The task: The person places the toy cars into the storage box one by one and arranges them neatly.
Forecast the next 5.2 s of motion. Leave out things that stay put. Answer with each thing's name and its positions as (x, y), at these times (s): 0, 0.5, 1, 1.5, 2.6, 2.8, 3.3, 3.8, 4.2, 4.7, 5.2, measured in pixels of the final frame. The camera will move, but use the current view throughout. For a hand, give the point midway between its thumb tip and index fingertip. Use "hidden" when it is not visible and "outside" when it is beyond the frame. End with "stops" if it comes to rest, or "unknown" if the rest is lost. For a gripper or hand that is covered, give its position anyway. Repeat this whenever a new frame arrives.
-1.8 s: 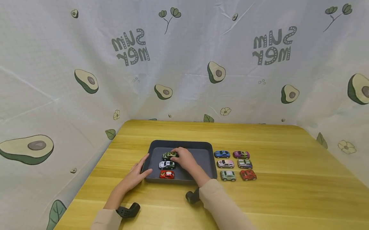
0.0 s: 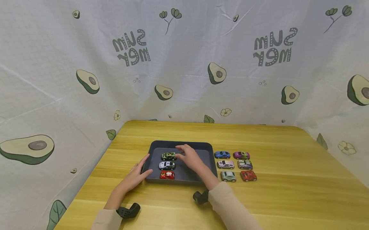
red toy car with dark windows: (248, 176) (248, 176) (248, 176) (248, 176) (248, 176) (248, 176) (248, 176) (249, 175) (250, 175) (250, 172) (246, 167)
right hand: (181, 152) (185, 153) (195, 154) (210, 156) (248, 164) (252, 169) (255, 175) (255, 176) (256, 177) (256, 175) (253, 170)

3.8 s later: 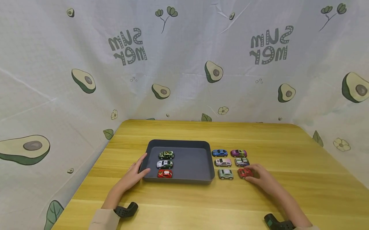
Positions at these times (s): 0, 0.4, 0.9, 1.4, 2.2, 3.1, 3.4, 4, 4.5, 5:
red toy car with dark windows: (246, 173) (246, 173) (246, 170) (243, 165) (221, 160) (194, 166) (188, 168) (185, 173) stops
right hand: (252, 174) (253, 175) (253, 173) (249, 168) (227, 162) (199, 168) (193, 170) (191, 175) (191, 175) (197, 167)

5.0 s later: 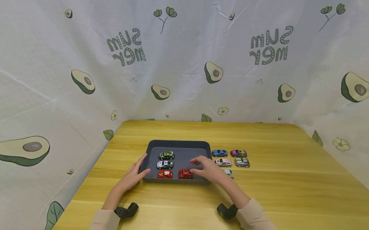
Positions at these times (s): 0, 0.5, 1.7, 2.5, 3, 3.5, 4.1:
white, green and blue striped toy car: (242, 162) (242, 162) (242, 162) (243, 163) (244, 163) (242, 159) (228, 154)
right hand: (197, 168) (215, 159) (246, 159) (248, 162) (249, 163) (248, 160) (235, 155)

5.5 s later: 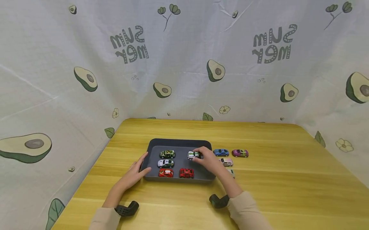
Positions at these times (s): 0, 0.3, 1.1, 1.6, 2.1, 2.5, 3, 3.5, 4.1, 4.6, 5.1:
white, green and blue striped toy car: (195, 155) (189, 159) (185, 163) stops
purple and yellow toy car: (240, 153) (240, 153) (240, 153) (240, 153) (240, 153) (240, 153) (240, 153) (239, 153) (238, 151) (227, 144) (212, 144)
right hand: (199, 157) (194, 160) (190, 163) (200, 158) (226, 148) (242, 147) (248, 151) (248, 154) (247, 152) (235, 145) (220, 146)

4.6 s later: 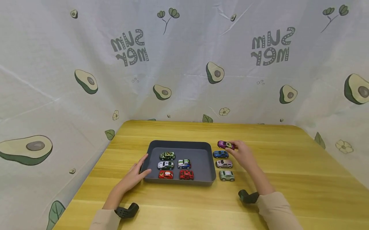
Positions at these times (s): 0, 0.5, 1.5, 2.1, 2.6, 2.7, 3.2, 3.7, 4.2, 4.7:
purple and yellow toy car: (226, 145) (212, 145) (189, 152) (185, 155) stops
right hand: (235, 147) (220, 147) (196, 154) (192, 156) (193, 155) (194, 154) (198, 151) (206, 155) (215, 161) (227, 165)

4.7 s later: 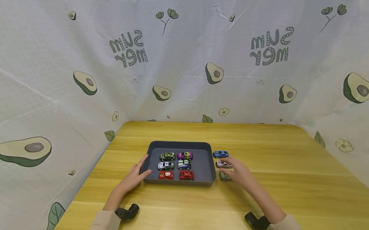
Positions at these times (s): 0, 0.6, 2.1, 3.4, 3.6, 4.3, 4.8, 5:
pale mint toy car: (225, 176) (225, 176) (227, 178) (223, 166) (219, 165) (206, 170) (205, 174) (205, 175)
right hand: (227, 165) (237, 173) (234, 177) (231, 168) (226, 167) (212, 172) (211, 176) (211, 177)

